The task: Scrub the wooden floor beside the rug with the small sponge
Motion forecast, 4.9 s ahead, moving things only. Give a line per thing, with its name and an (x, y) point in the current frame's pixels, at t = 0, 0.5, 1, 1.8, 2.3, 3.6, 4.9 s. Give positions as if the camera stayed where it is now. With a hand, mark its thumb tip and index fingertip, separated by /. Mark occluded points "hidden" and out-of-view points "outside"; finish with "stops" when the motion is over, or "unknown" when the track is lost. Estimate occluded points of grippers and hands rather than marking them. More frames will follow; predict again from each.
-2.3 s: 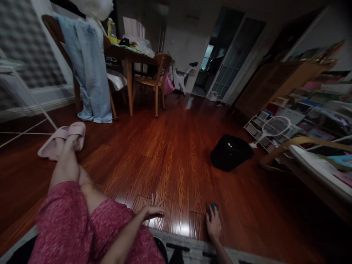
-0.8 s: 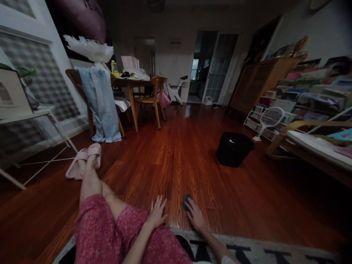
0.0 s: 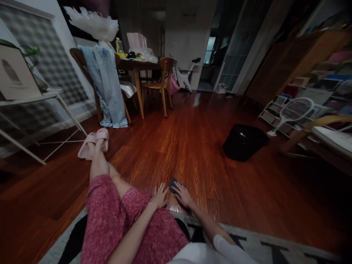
small dark teal sponge: (174, 186) (229, 206) (170, 194) (182, 194) (223, 200) (240, 206) (183, 186)
right hand: (177, 194)/(172, 187) (222, 207)/(225, 201) (171, 205)/(167, 197) (180, 203)/(177, 193) (219, 205)/(218, 197) (229, 201)/(233, 195) (182, 193)/(180, 186)

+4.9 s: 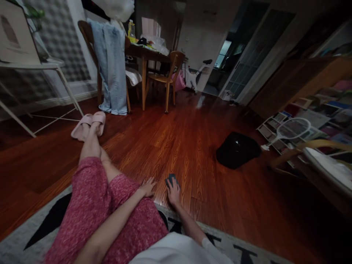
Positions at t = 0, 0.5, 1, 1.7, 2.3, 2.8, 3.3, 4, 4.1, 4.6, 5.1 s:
small dark teal sponge: (172, 181) (214, 207) (168, 184) (209, 206) (178, 183) (200, 201) (165, 185) (181, 187) (166, 183) (208, 199) (169, 183)
right hand: (169, 188)/(168, 181) (209, 208)/(209, 201) (166, 192)/(165, 184) (201, 203)/(205, 197) (176, 191)/(174, 183) (193, 203)/(197, 196) (165, 194)/(162, 186) (177, 195)/(176, 186) (164, 194)/(162, 184) (203, 203)/(203, 196) (167, 192)/(165, 184)

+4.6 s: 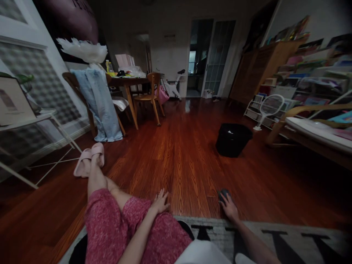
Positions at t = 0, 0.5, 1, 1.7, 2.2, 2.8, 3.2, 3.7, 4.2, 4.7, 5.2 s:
small dark teal sponge: (223, 196) (181, 192) (217, 193) (173, 193) (234, 203) (178, 193) (232, 201) (175, 194) (220, 187) (190, 195) (203, 185)
right hand: (220, 201)/(218, 195) (182, 202)/(178, 194) (215, 198)/(212, 192) (176, 202)/(171, 195) (228, 205)/(228, 199) (180, 202)/(175, 196) (227, 204)/(227, 197) (177, 203)/(172, 196) (217, 191)/(216, 186) (190, 204)/(187, 196) (203, 193)/(200, 187)

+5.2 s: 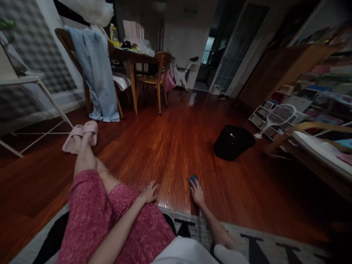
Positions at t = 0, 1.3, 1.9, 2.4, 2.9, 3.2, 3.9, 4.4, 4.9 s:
small dark teal sponge: (193, 181) (217, 196) (167, 186) (195, 188) (190, 194) (174, 182) (173, 188) (206, 195) (171, 184)
right hand: (192, 188)/(190, 182) (211, 199)/(212, 193) (166, 194)/(164, 186) (193, 194)/(192, 188) (184, 197)/(186, 191) (173, 190)/(172, 181) (169, 194)/(169, 186) (200, 197)/(202, 191) (170, 192)/(168, 184)

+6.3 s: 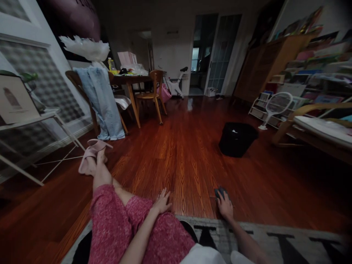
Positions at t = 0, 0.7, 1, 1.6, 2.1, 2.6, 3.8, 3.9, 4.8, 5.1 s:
small dark teal sponge: (221, 194) (173, 197) (207, 191) (184, 194) (222, 194) (186, 197) (175, 195) (187, 191) (170, 195) (191, 185)
right hand: (218, 199)/(216, 192) (175, 208)/(170, 201) (207, 199)/(203, 193) (185, 204)/(180, 197) (221, 201)/(218, 195) (187, 206)/(182, 198) (179, 205)/(173, 197) (190, 201)/(185, 194) (170, 206)/(165, 198) (192, 194)/(188, 186)

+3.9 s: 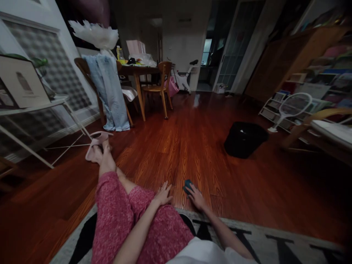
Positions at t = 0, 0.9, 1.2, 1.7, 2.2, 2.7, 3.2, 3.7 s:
small dark teal sponge: (188, 186) (171, 188) (193, 181) (208, 187) (184, 193) (170, 173) (201, 193) (171, 176)
left hand: (172, 198)/(171, 185) (171, 199)/(171, 185) (172, 198)/(171, 185) (173, 197)/(173, 185) (191, 207)/(190, 191) (175, 180)/(170, 171) (203, 206)/(201, 193) (177, 182)/(174, 174)
right hand: (190, 195)/(186, 189) (171, 198)/(166, 190) (192, 189)/(189, 182) (214, 192)/(212, 186) (218, 191)/(218, 184) (223, 195)/(222, 188) (223, 197)/(224, 189) (222, 198)/(223, 190)

